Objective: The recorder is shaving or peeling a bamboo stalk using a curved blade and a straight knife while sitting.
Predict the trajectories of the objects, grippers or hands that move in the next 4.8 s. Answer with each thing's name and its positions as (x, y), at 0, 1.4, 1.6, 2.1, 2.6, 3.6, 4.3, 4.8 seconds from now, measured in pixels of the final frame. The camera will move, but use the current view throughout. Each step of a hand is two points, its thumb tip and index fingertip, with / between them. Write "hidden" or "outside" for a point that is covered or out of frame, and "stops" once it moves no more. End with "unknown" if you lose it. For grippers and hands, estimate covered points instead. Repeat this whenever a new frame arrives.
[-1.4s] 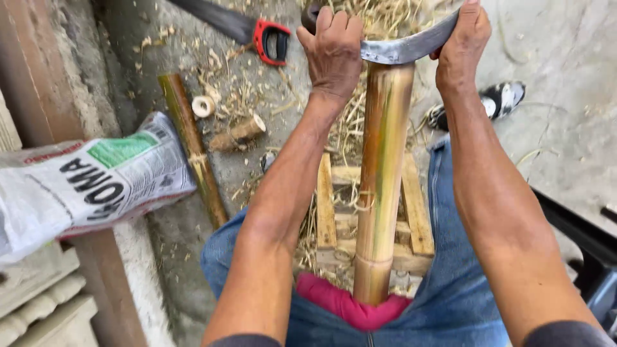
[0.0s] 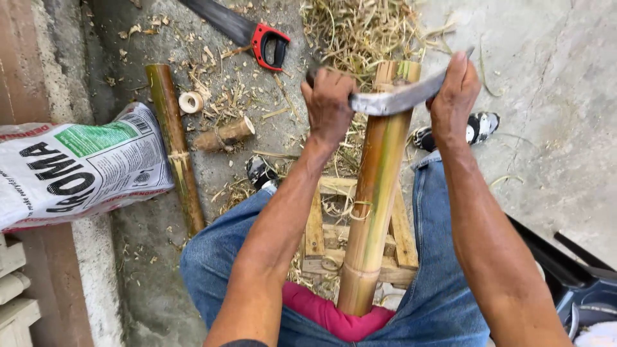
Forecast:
curved machete with dark handle: (388, 103) (393, 85) (393, 84) (401, 78) (404, 70) (397, 92) (393, 95) (395, 68)
left hand: (357, 83)/(351, 95) (359, 68)/(357, 79) (362, 65)/(357, 74) (370, 49)/(359, 67) (370, 40)/(361, 55) (368, 59)/(360, 70) (360, 79)/(359, 88) (363, 59)/(360, 73)
right hand: (464, 55)/(448, 81) (476, 28)/(456, 52) (476, 28)/(458, 54) (487, 34)/(466, 59) (486, 26)/(463, 49) (475, 57)/(455, 77) (471, 49)/(456, 73) (470, 9)/(457, 34)

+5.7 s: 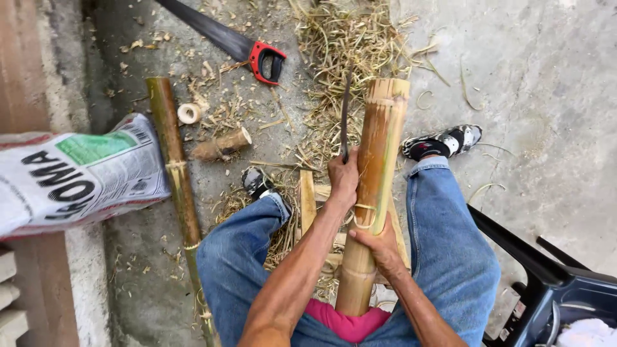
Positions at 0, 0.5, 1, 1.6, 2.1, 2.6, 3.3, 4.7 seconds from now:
curved machete with dark handle: (344, 130) (360, 225) (363, 239) (374, 170) (378, 105) (369, 171) (376, 160) (375, 191)
thick partly peeled bamboo stalk: (372, 197) (373, 175) stops
left hand: (357, 146)/(359, 160) (335, 209)/(324, 221) (339, 220)/(331, 223) (351, 144)/(340, 152) (352, 76)/(343, 89) (340, 146)/(337, 154) (352, 128)/(341, 137) (354, 160)/(344, 168)
right hand: (353, 230)/(369, 207) (430, 228)/(412, 231) (418, 220)/(403, 237) (436, 145)/(423, 165) (446, 71)/(433, 97) (429, 138)/(419, 162) (439, 140)/(424, 160) (432, 174)/(418, 192)

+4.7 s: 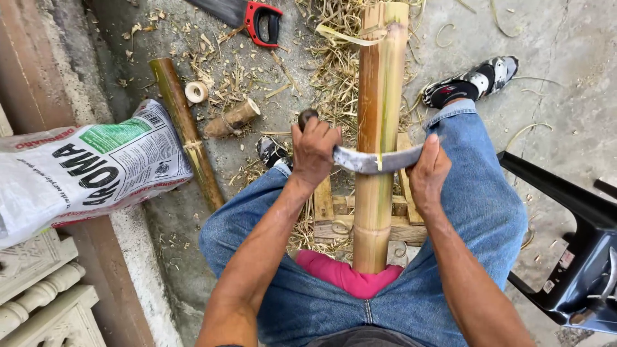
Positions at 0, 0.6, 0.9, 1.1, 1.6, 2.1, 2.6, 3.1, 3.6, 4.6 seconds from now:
curved machete with dark handle: (371, 163) (376, 35) (368, 168) (372, 207) (383, 161) (383, 44) (378, 222) (380, 132) (382, 134) (384, 66)
left hand: (344, 132)/(334, 141) (343, 16)/(339, 26) (340, 141)/(337, 149) (347, 176)/(340, 183) (355, 124)/(346, 134) (352, 18)/(348, 31) (356, 188)/(348, 195) (355, 100)/(347, 112) (353, 106)/(348, 115) (357, 33)/(349, 47)
right hand: (435, 139)/(420, 160) outside/(437, 30) (432, 139)/(418, 162) (429, 184)/(415, 202) (443, 142)/(428, 163) (466, 7)/(443, 38) (434, 197)/(417, 210) (446, 109)/(427, 128) (444, 102)/(429, 121) (456, 31)/(436, 50)

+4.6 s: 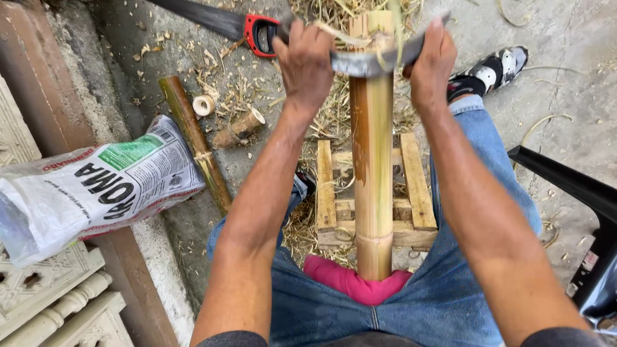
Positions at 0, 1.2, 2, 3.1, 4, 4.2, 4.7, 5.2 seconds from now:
curved machete with dark handle: (364, 65) (369, 64) (363, 52) (362, 24) (292, 58) (322, 71) (329, 58) (330, 82)
left hand: (331, 33)/(325, 49) (329, 38)/(329, 52) (323, 32)/(323, 43) (324, 12)/(325, 26) (303, 112)/(318, 132) (319, 106)/(333, 132) (326, 96)/(336, 120) (332, 116)/(344, 141)
right hand: (438, 20)/(421, 42) (441, 21)/(424, 45) outside/(420, 8) outside (262, 106)/(268, 97) (271, 76)/(286, 67) (288, 52)/(316, 66) (293, 83)/(322, 94)

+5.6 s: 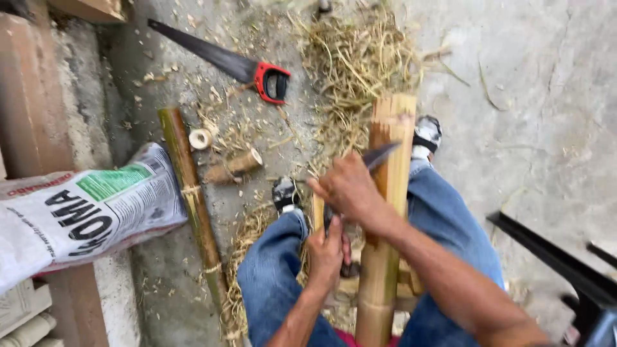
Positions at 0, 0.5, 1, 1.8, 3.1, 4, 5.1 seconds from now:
curved machete with dark handle: (343, 189) (350, 143) (346, 152) (333, 203) (361, 152) (372, 138) (349, 189)
left hand: (337, 215)/(346, 240) (347, 179)/(351, 202) (343, 185)/(349, 209) (325, 232)/(332, 254) (359, 188)/(364, 213) (364, 173)/(368, 197) (340, 213)/(344, 236)
right hand: (309, 181)/(331, 188) (316, 138)/(342, 151) (311, 152)/(336, 162) (303, 201)/(326, 206) (322, 146)/(347, 159) (332, 132)/(358, 145) (317, 170)/(343, 184)

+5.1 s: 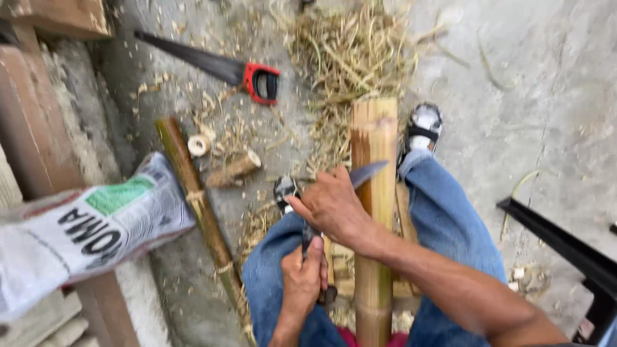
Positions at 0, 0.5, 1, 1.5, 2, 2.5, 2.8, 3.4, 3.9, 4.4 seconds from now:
curved machete with dark handle: (326, 210) (337, 159) (325, 177) (330, 167) (335, 150) (336, 167) (313, 207) (323, 205) (343, 152) (302, 230)
left hand: (319, 235)/(325, 257) (334, 195)/(338, 214) (318, 216)/(325, 237) (325, 204)/(331, 224) (328, 192)/(335, 212) (336, 204)/(343, 227) (308, 244)/(317, 265) (316, 231)/(323, 253) (338, 191)/(342, 214) (297, 257)/(304, 278)
right hand: (290, 195)/(319, 206) (297, 155)/(329, 169) (283, 178)/(310, 183) (291, 160)/(318, 169) (291, 157)/(319, 164) (296, 166)/(325, 173) (278, 221)/(303, 218) (288, 202)/(314, 202) (305, 154)/(335, 162) (268, 230)/(295, 224)

